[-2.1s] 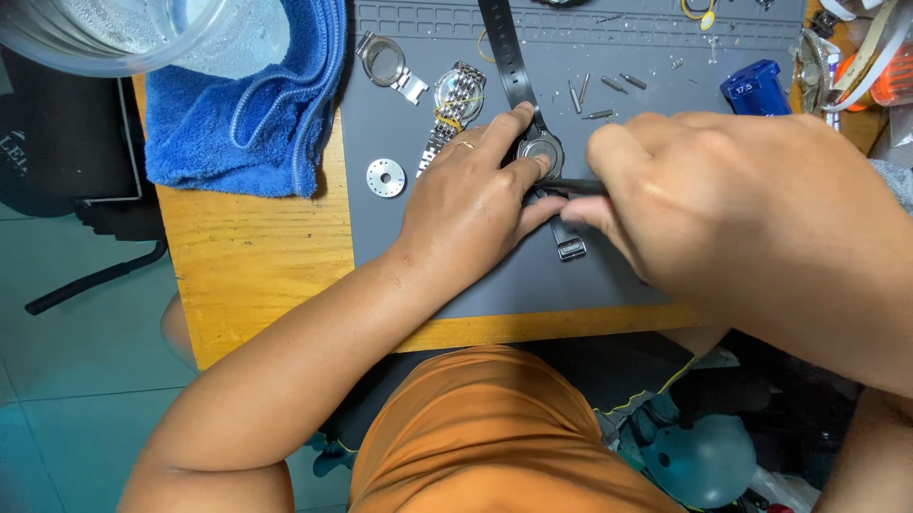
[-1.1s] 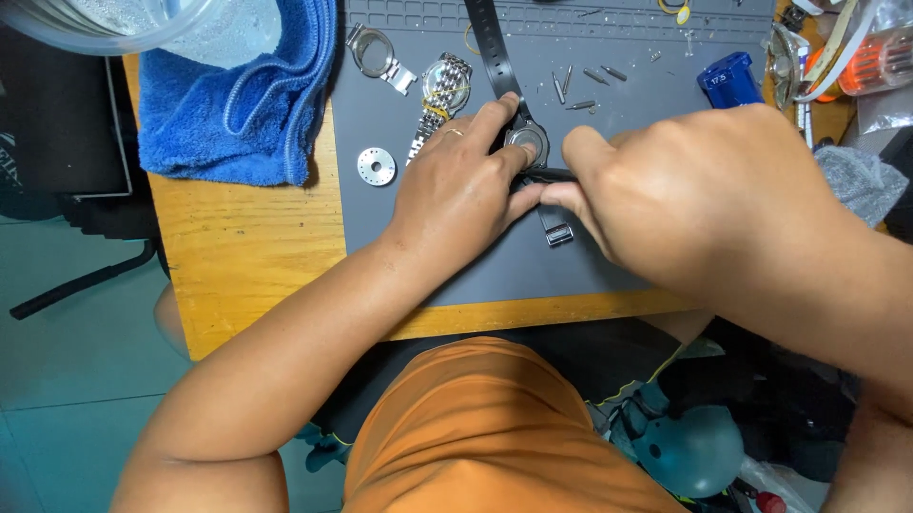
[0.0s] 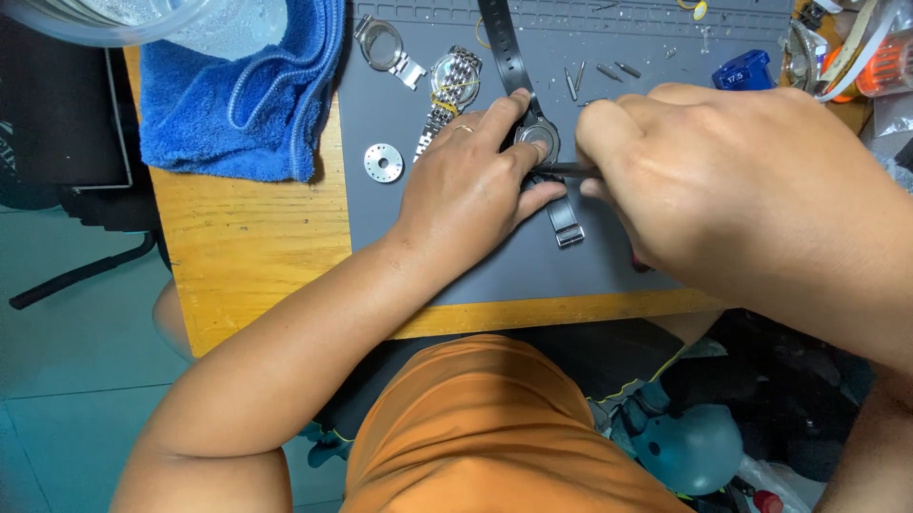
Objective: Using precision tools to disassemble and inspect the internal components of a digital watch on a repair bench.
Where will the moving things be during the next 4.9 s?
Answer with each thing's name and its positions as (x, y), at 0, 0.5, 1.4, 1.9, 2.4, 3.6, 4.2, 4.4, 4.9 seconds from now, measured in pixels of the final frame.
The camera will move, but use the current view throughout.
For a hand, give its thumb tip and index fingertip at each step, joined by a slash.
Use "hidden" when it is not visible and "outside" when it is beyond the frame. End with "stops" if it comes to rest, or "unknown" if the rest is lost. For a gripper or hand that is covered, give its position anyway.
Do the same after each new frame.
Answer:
black precision screwdriver: (572, 170) (576, 170) (577, 170) (596, 170) (599, 168) (619, 166) (625, 152) (626, 159) (627, 161)
left hand: (562, 193)/(533, 154) (560, 193)/(533, 154) (562, 190)/(535, 151) (562, 192)/(536, 152) (563, 190)/(539, 151) (572, 184)/(551, 137) stops
right hand: (605, 205)/(643, 170) (598, 188)/(640, 158) (594, 170)/(631, 156) (612, 186)/(594, 141) (611, 184)/(612, 141) (595, 174)/(613, 120) (616, 150)/(640, 82) (625, 159)/(637, 94) (619, 161)/(635, 93)

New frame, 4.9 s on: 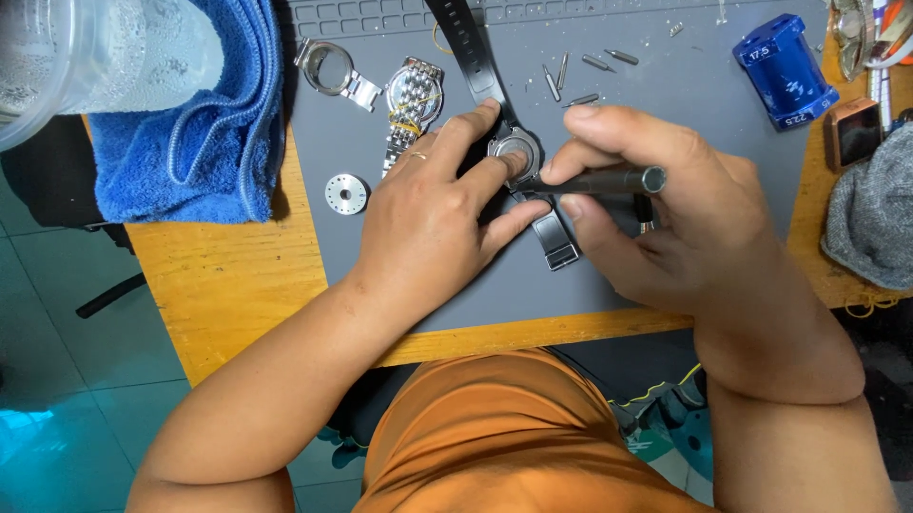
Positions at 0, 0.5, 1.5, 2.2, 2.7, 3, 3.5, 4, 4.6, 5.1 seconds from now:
black precision screwdriver: (598, 182) (595, 182) (643, 142) stops
metal tweezers: hidden hidden (685, 247) (594, 213) (517, 200) (509, 196) stops
left hand: (542, 207)/(518, 155) (544, 205)/(517, 153) (548, 213)/(518, 110) (542, 217)/(509, 102) (540, 214)/(504, 105) stops
right hand: (574, 194)/(582, 115) (568, 195)/(583, 119) (701, 175)/(725, 175) (606, 227)/(596, 185) (542, 203)/(534, 185) (540, 194)/(530, 180) stops

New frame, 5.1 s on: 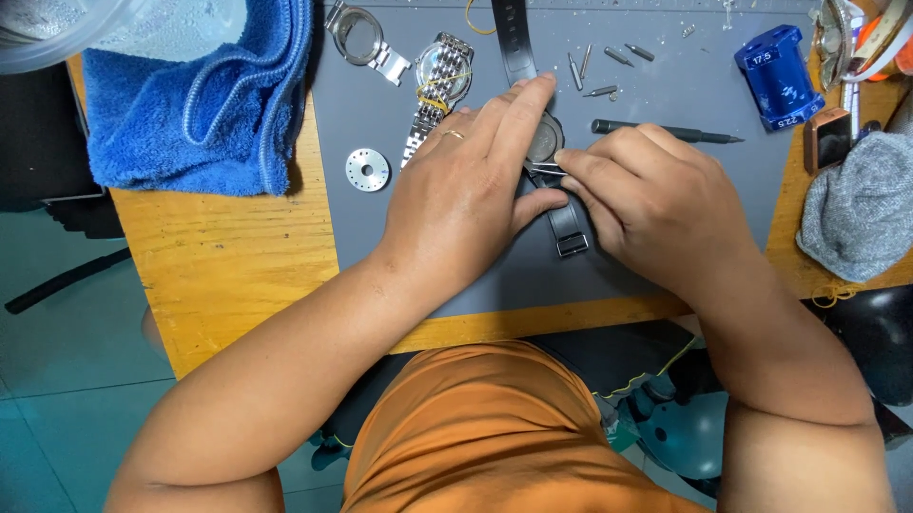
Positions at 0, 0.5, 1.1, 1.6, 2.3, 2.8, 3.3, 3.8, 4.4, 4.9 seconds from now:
metal tweezers: (549, 168) (548, 171) (548, 173) (553, 173) (545, 174) (544, 175) (545, 176) (584, 160) (578, 161) (571, 161)
left hand: (567, 202)/(545, 83) (566, 203)/(547, 82) (566, 205)/(546, 84) (568, 204)/(544, 87) (562, 205)/(543, 86) (560, 205)/(541, 85) (564, 204)/(539, 108) (561, 200)/(538, 140) stops
right hand: (572, 173)/(562, 161) (570, 175)/(562, 163) (570, 175)/(560, 162) (575, 176)/(562, 162) (575, 168)/(567, 171) (580, 169)/(567, 171) (579, 169)/(565, 170) (603, 164)/(597, 152) (594, 163)/(591, 156) (588, 162)/(585, 158)

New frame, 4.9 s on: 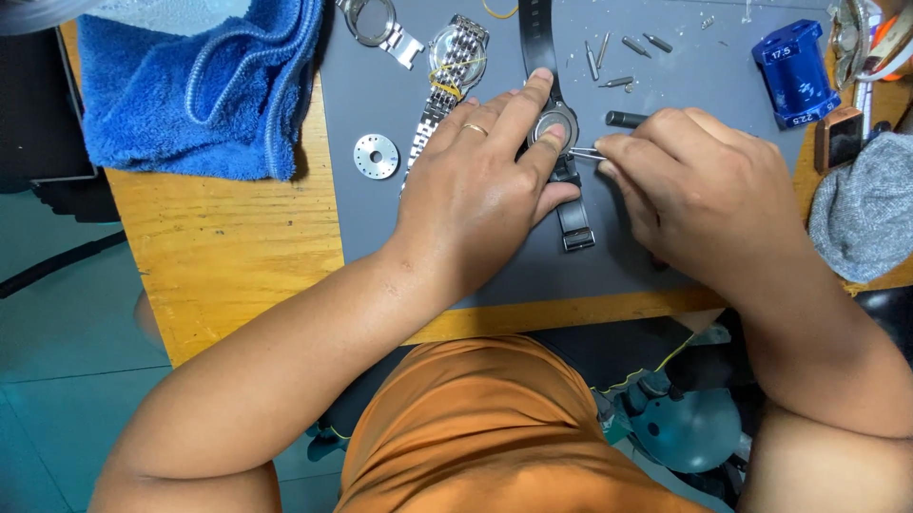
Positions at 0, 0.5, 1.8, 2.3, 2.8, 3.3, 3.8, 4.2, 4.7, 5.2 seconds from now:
black precision screwdriver: (631, 121) (631, 121) (862, 84) (724, 139) (719, 137) (732, 137) (716, 140) (710, 155) (656, 200) (680, 179)
metal tweezers: (589, 152) (594, 156) hidden (837, 209) (837, 209) (837, 209) (837, 209) hidden hidden hidden
left hand: (573, 192)/(554, 129) (574, 193)/(555, 129) (592, 186)/(570, 131) (594, 183)/(575, 129) (592, 182)/(571, 128) (590, 182)/(571, 128) (591, 184)/(569, 125) (587, 183)/(568, 125) (581, 185)/(564, 125) (580, 186)/(566, 127)
right hand: (608, 153)/(604, 150) (610, 161)/(606, 150) (846, 85)/(876, 52) (701, 155)/(740, 115) (696, 152)/(725, 114) (707, 155)/(754, 111) (693, 154)/(722, 116) (694, 173)/(730, 139) (645, 218)/(664, 214) (659, 201)/(693, 179)

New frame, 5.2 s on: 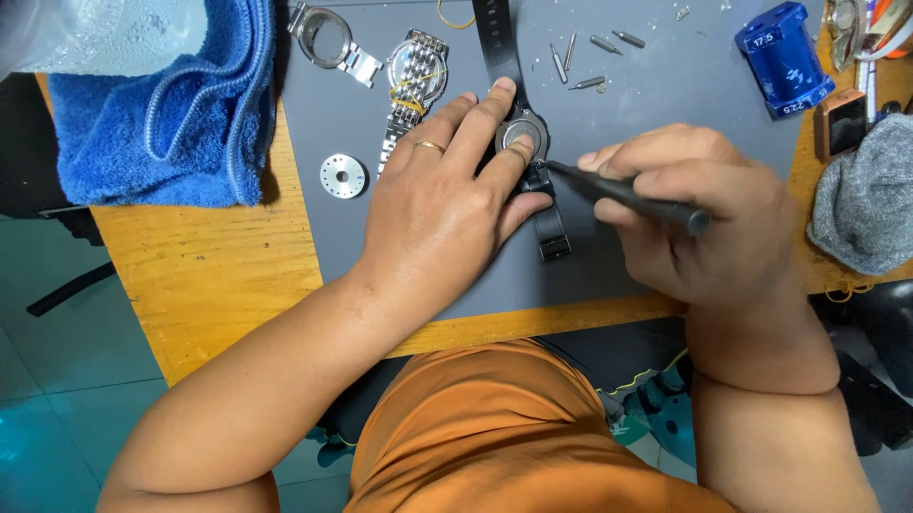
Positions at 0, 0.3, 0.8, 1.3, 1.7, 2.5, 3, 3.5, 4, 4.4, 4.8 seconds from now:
black precision screwdriver: (625, 194) (624, 172) (588, 162) (564, 171) (580, 166) (564, 167) (566, 163) (561, 168) (573, 174) (587, 168) (589, 180)
right hand: (611, 214)/(642, 192) (605, 178)/(655, 206) (650, 172)/(694, 169) (685, 242)/(650, 183) (675, 199)/(661, 166) (573, 178)/(668, 167) (574, 165)/(683, 167) (585, 174)/(670, 173) (685, 218)/(679, 193) (608, 184)/(697, 176) (586, 229)/(658, 171)

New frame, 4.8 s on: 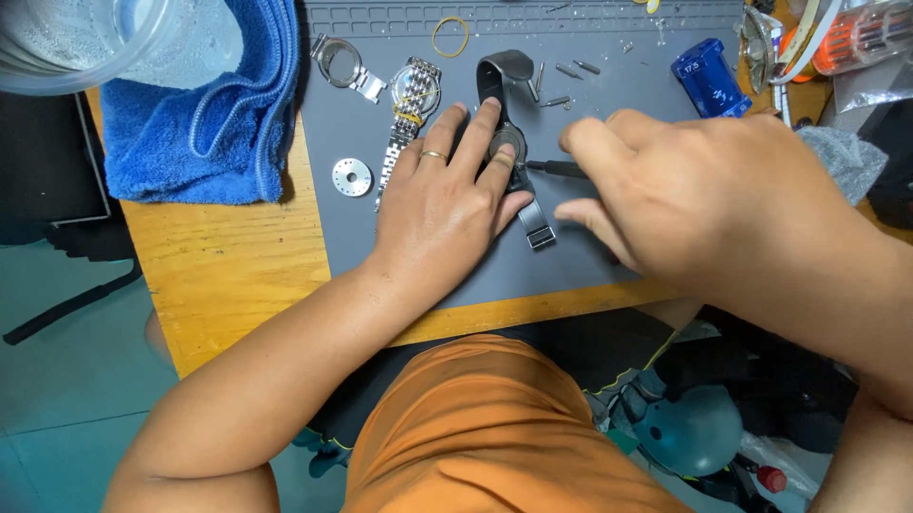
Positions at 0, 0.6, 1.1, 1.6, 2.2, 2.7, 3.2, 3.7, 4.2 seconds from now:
right hand: (564, 209)/(616, 160) (574, 176)/(641, 173) (637, 186)/(640, 186) (564, 193)/(627, 178) (574, 177)/(645, 173) (642, 178)/(647, 182) (575, 170)/(642, 181) (568, 165)/(645, 182) (583, 165)/(661, 186)

